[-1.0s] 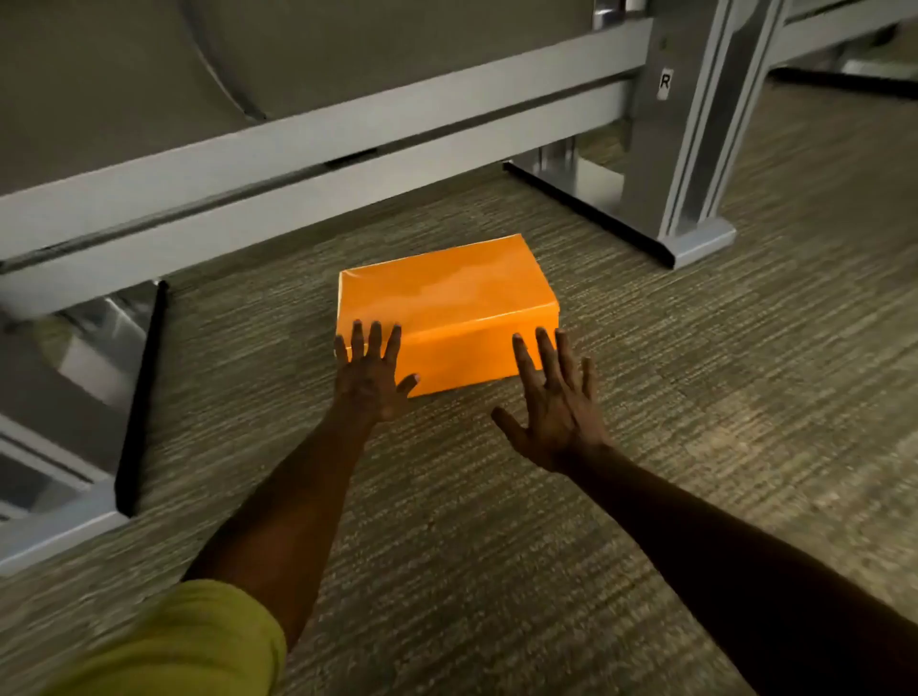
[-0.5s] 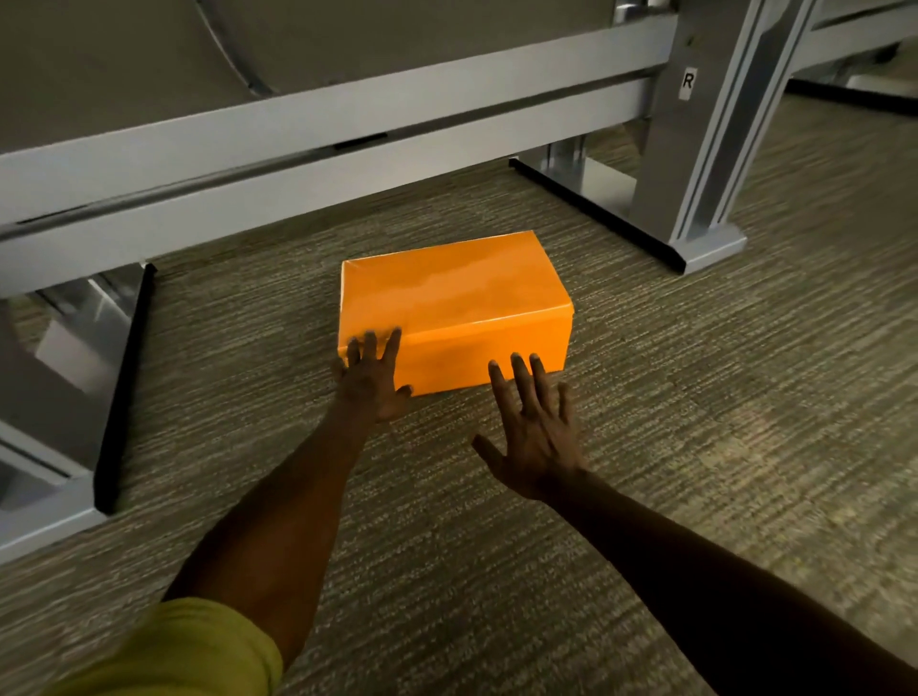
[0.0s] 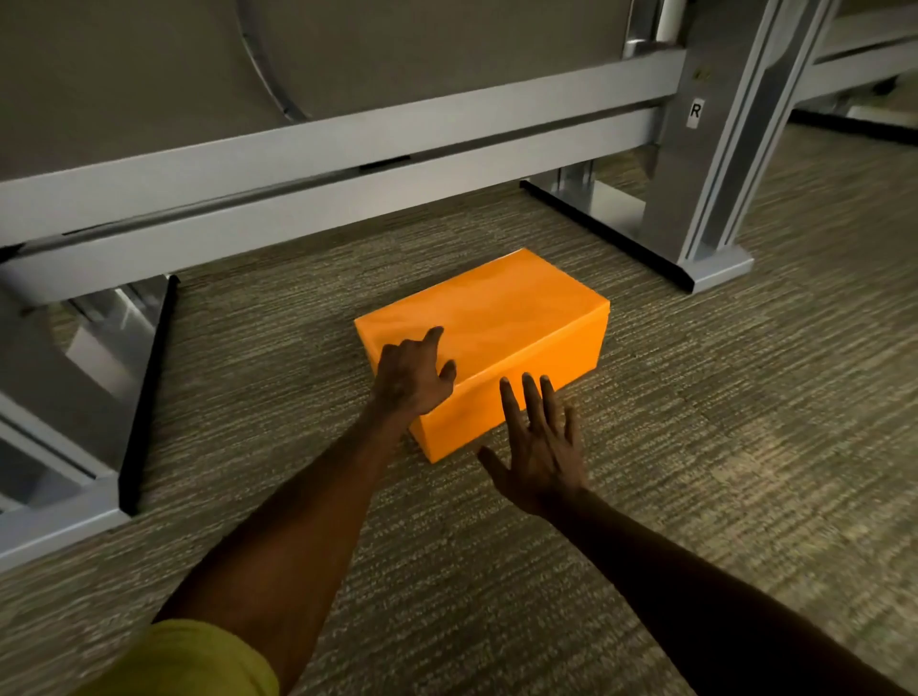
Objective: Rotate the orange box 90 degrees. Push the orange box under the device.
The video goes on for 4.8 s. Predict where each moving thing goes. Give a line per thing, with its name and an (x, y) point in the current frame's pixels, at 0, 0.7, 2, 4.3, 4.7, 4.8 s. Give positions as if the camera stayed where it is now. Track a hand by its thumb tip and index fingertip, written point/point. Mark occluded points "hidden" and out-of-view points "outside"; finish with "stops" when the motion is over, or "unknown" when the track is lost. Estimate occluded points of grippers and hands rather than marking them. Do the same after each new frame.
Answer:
orange box: (485, 344) (497, 364) (406, 387) (192, 474) (177, 497) (175, 498)
left hand: (456, 366)/(435, 329) (425, 374)/(389, 341) (363, 458)/(329, 400) (126, 539)/(99, 547) (109, 560)/(73, 562) (100, 552)/(67, 564)
right hand: (479, 445)/(511, 378) (489, 415)/(544, 402) (398, 471)/(414, 399) (233, 499)/(281, 451) (223, 511)/(273, 455) (211, 509)/(272, 447)

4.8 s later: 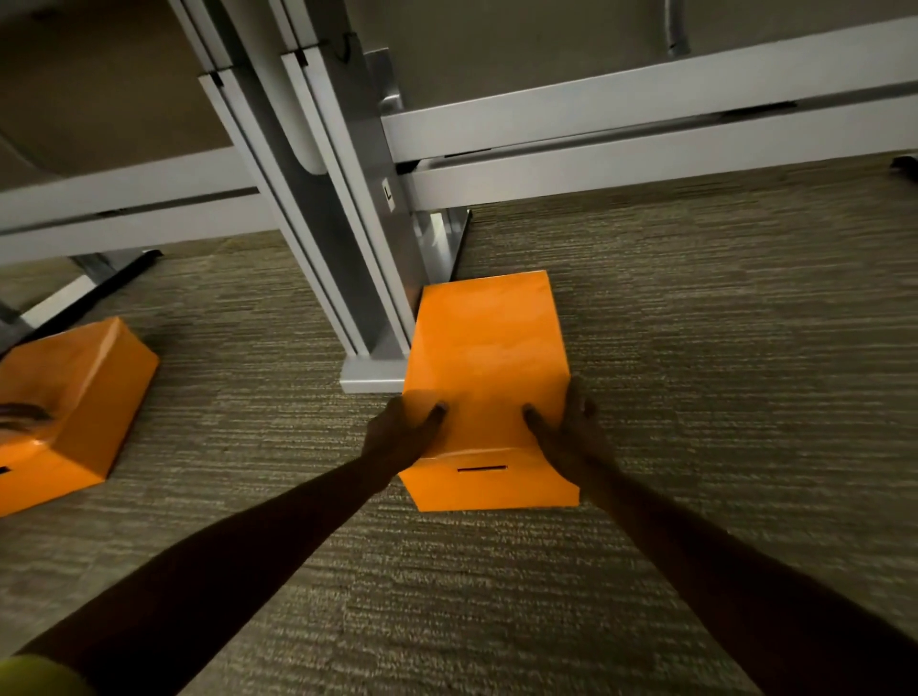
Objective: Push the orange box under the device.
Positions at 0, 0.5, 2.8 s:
orange box: (488, 386) (496, 384) (481, 354)
left hand: (441, 404)/(411, 403) (452, 391)/(412, 382) (444, 427)/(399, 358)
right hand: (528, 406)/(578, 374) (517, 420)/(578, 374) (485, 415)/(549, 359)

